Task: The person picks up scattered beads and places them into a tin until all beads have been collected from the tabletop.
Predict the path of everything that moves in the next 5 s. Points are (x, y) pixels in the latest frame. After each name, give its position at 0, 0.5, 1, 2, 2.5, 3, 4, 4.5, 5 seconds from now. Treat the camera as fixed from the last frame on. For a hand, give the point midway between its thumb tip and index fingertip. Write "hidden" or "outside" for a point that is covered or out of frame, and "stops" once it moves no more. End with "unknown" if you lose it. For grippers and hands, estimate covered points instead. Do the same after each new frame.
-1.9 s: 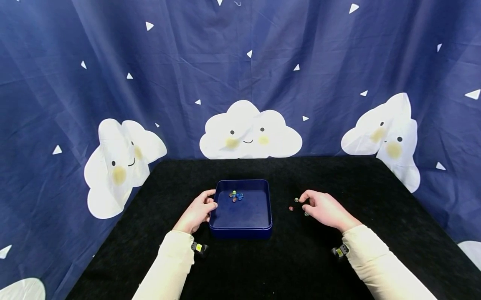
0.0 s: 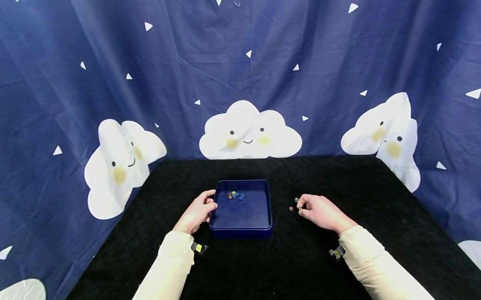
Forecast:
pale green glass bead: (300, 210) (282, 205) (266, 201) (236, 199) stops
red glass bead: (291, 208) (291, 208) (291, 208) (291, 208) (291, 208) (291, 208) (284, 210) (278, 209) (268, 206)
right hand: (299, 212) (280, 207) (265, 203) (272, 201) (292, 204) (291, 212) (284, 213) (272, 207) (264, 203)

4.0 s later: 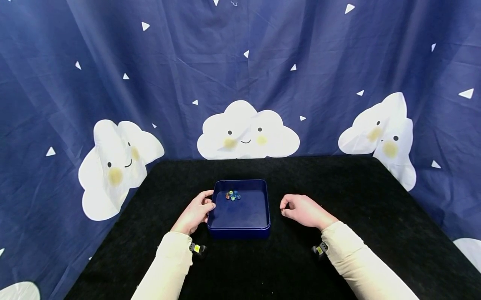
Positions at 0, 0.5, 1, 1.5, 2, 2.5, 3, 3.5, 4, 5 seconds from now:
red glass bead: (283, 210) (277, 208) (267, 205) (247, 197) stops
right hand: (282, 213) (271, 207) (262, 203) (259, 201) (273, 202) (296, 201) (298, 204) (297, 208) (297, 202) (275, 203)

